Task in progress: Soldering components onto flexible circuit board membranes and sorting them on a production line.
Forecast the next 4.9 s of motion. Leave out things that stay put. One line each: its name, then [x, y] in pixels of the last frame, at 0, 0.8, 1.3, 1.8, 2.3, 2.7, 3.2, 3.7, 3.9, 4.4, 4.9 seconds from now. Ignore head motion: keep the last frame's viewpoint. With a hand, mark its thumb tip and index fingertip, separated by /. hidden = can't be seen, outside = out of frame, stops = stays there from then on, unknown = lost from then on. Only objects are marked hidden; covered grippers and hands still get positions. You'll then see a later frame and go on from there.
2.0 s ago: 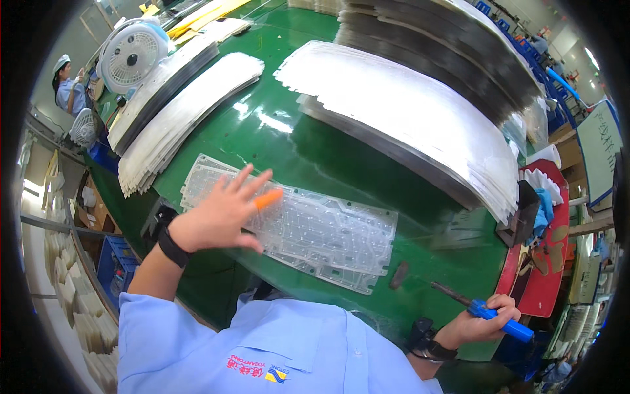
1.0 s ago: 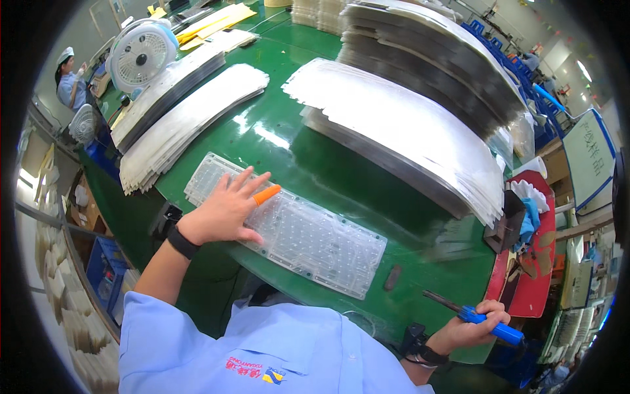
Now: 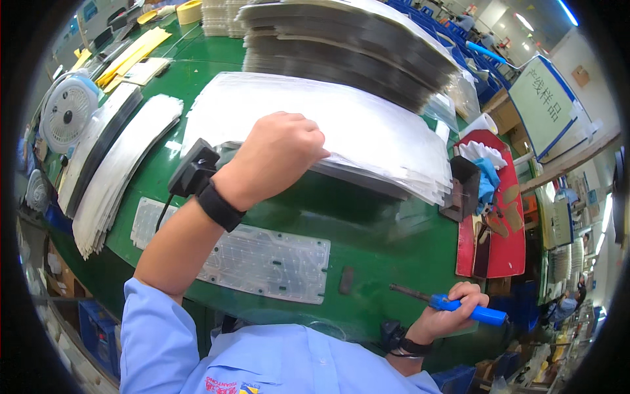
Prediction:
blue soldering iron: [453, 305] [433, 293] [404, 279] [438, 289] [440, 293] [442, 296] [442, 292] [443, 294] [444, 292] stops
small stack of clear circuit membranes: [231, 256] [231, 256] [231, 256] [231, 256] [231, 256] [231, 256] [206, 261] [218, 256] [212, 259] [206, 293] [83, 126]
clear circuit membrane: [320, 123] [267, 262] [267, 263] [268, 263] [246, 259] [240, 262] [230, 254] [224, 256] [220, 257] [217, 289] [88, 124]
left hand: [317, 164]/[313, 142] [269, 311]/[258, 277] [275, 316]/[266, 275] [332, 309]/[337, 281] [291, 303]/[299, 276] [234, 285]/[231, 232] [160, 248]/[164, 228] [153, 250]/[165, 231] [218, 287]/[219, 235] [212, 314]/[220, 288] [73, 160]/[73, 152]
right hand: [477, 294]/[463, 304] [459, 276]/[448, 288] [414, 259]/[412, 265] [467, 275]/[453, 284] [469, 283]/[456, 289] [471, 286]/[457, 293] [471, 279]/[458, 290] [472, 281]/[459, 290] [471, 281]/[459, 290] [470, 277]/[458, 286] [470, 278]/[455, 285]

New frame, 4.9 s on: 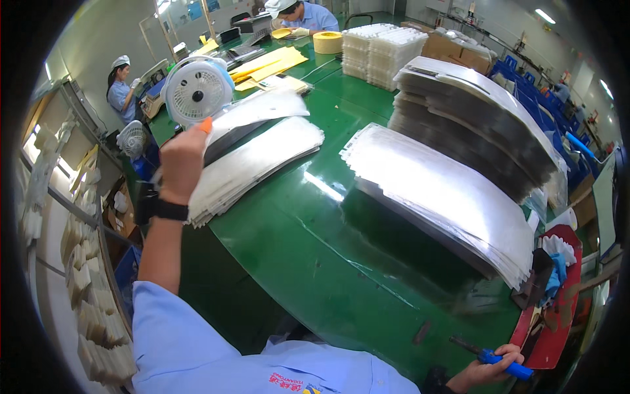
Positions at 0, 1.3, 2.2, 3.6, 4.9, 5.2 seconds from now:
blue soldering iron: [494, 359] [496, 376] [475, 342] [492, 366] [477, 347] [474, 344]
clear circuit membrane: hidden [434, 239] [356, 293] [340, 286] stops
clear circuit membrane: hidden hidden hidden [454, 208] [356, 299] [360, 300]
left hand: [207, 140]/[208, 133] [396, 246]/[411, 240] [348, 346]/[354, 317] [416, 280]/[435, 252] [344, 350]/[354, 315] [360, 354]/[375, 322]
right hand: [516, 354]/[503, 359] [514, 368]/[501, 374] [494, 330]/[485, 340] [516, 359]/[503, 367] [495, 336]/[489, 341] [487, 331]/[484, 337]

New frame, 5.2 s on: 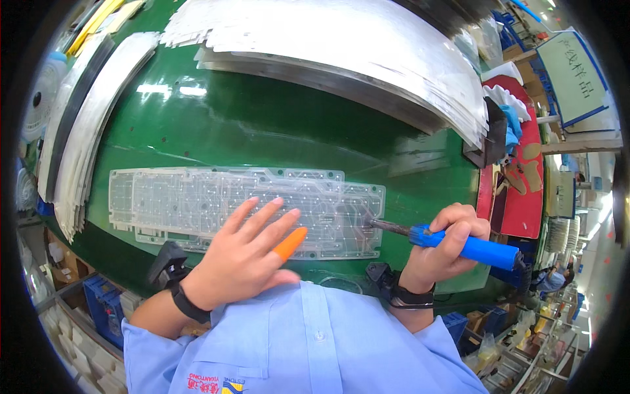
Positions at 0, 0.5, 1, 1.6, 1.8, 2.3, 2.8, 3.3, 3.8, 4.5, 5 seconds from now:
blue soldering iron: [445, 240] [471, 251] [470, 251] [476, 261] [476, 260] [482, 258] [444, 242] [464, 247] [472, 255] [477, 266] [478, 264]
clear circuit membrane: [260, 216] [263, 213] [229, 211] [233, 214] [233, 214] hidden hidden hidden hidden hidden hidden
clear circuit membrane: hidden hidden hidden [365, 67] [347, 70] [251, 208] [254, 211] [256, 212] [251, 210] [228, 216] [228, 216]
clear circuit membrane: hidden hidden hidden hidden hidden hidden hidden hidden hidden [351, 38] [373, 46]
left hand: [297, 286]/[296, 234] [350, 266]/[355, 228] [311, 257]/[312, 212] [318, 97]/[332, 61] [312, 99]/[335, 66] [219, 241]/[223, 229] [281, 282]/[268, 231] [342, 264]/[344, 224] [308, 261]/[315, 210] [337, 75]/[352, 26] [309, 64]/[313, 45]
right hand: [460, 222]/[456, 227] [505, 243]/[487, 250] [500, 243]/[484, 250] [506, 255]/[490, 263] [508, 254]/[490, 262] [516, 250]/[498, 257] [468, 225]/[457, 234] [497, 234]/[482, 241] [504, 247]/[486, 254] [505, 260]/[489, 266] [507, 257]/[490, 263]

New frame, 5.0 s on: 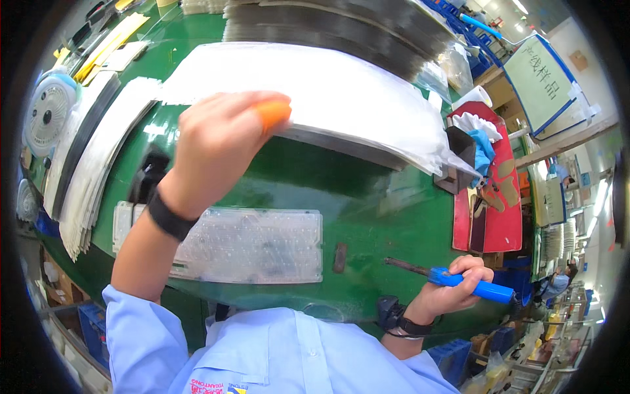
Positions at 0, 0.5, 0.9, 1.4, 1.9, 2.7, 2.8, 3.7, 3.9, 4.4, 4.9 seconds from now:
blue soldering iron: [453, 280] [435, 273] [410, 260] [441, 266] [446, 272] [442, 247] [441, 246] [430, 250] [430, 254] [444, 261] [409, 265]
clear circuit membrane: [325, 103] [246, 246] [243, 248] [246, 247] [231, 246] [217, 250] [218, 249] [211, 247] [211, 247] hidden hidden
clear circuit membrane: hidden hidden hidden hidden hidden hidden hidden [328, 87] [330, 91] [260, 239] [240, 243]
left hand: [278, 123]/[280, 108] [268, 301]/[245, 286] [274, 306]/[256, 277] [330, 291]/[334, 258] [306, 297]/[308, 264] [295, 272]/[310, 250] [297, 269]/[311, 248] [283, 157]/[289, 100] [320, 138]/[325, 107] [261, 272]/[258, 261] [287, 301]/[277, 268]
right hand: [480, 268]/[466, 278] [465, 261]/[451, 267] [427, 240]/[421, 251] [473, 253]/[459, 262] [473, 259]/[461, 271] [477, 243]/[461, 247] [475, 241]/[461, 244] [462, 241]/[449, 245] [461, 244]/[449, 248] [481, 252]/[465, 259] [429, 252]/[424, 253]

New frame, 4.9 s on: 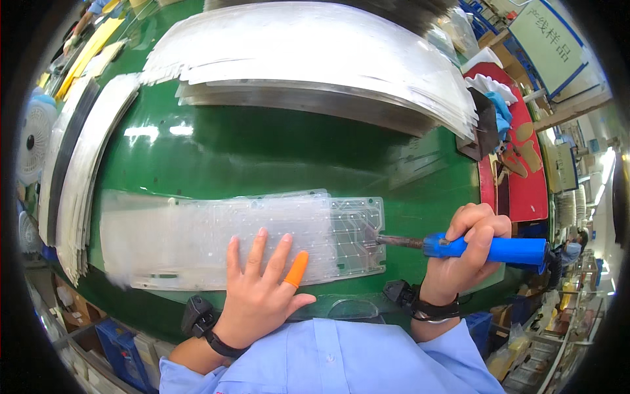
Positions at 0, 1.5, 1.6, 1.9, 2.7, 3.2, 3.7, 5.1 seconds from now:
blue soldering iron: [461, 247] [473, 238] [472, 237] [474, 236] [466, 255] [452, 253] [481, 257] [498, 260]
clear circuit membrane: [251, 239] [234, 246] [234, 246] [234, 246] hidden hidden hidden hidden
clear circuit membrane: hidden [348, 52] [348, 52] [335, 50] [257, 244] [260, 246] [259, 247] [233, 257]
clear circuit membrane: hidden hidden hidden hidden hidden hidden [321, 53] [280, 183]
left hand: [313, 299]/[296, 263] [310, 127]/[313, 70] [312, 99]/[315, 42] [297, 80]/[283, 67] [305, 313]/[284, 264] [319, 306]/[305, 258] [358, 283]/[361, 249] [269, 235]/[258, 230]
right hand: [486, 231]/[474, 231] [509, 225]/[493, 234] [509, 224]/[493, 233] [512, 223]/[496, 232] [502, 241]/[483, 242] [470, 235]/[461, 235] [520, 244]/[501, 249] [529, 252]/[512, 257]

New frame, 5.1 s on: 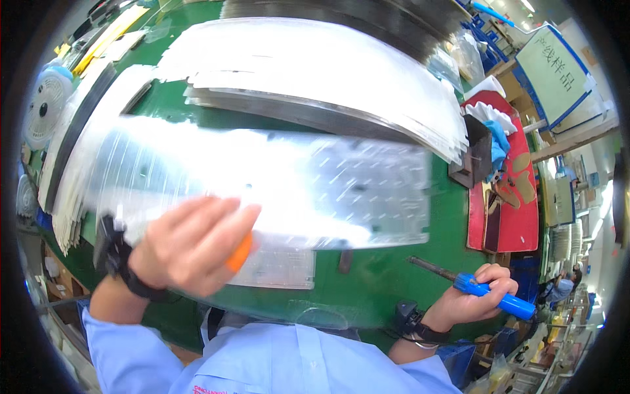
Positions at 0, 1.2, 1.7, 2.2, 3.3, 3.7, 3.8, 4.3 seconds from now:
blue soldering iron: [476, 288] [434, 264] [458, 279] [459, 281] [476, 287] [439, 275] [433, 270] [422, 271]
clear circuit membrane: [266, 187] [239, 243] [241, 242] [213, 242] [202, 236] hidden hidden hidden
clear circuit membrane: hidden hidden hidden [326, 68] [295, 234] [244, 246] [242, 246] [239, 245]
left hand: [248, 233]/[238, 225] [308, 308]/[302, 263] [336, 290]/[335, 260] [278, 283]/[280, 241] [234, 254]/[238, 237] [268, 314]/[255, 265] [268, 314]/[257, 266] [280, 313]/[272, 267]
right hand: [509, 281]/[492, 286] [470, 248]/[457, 256] [502, 270]/[479, 274] [498, 272]/[478, 278] [510, 279]/[494, 284] [477, 260]/[462, 263] [465, 254]/[453, 256] [448, 250]/[438, 260]

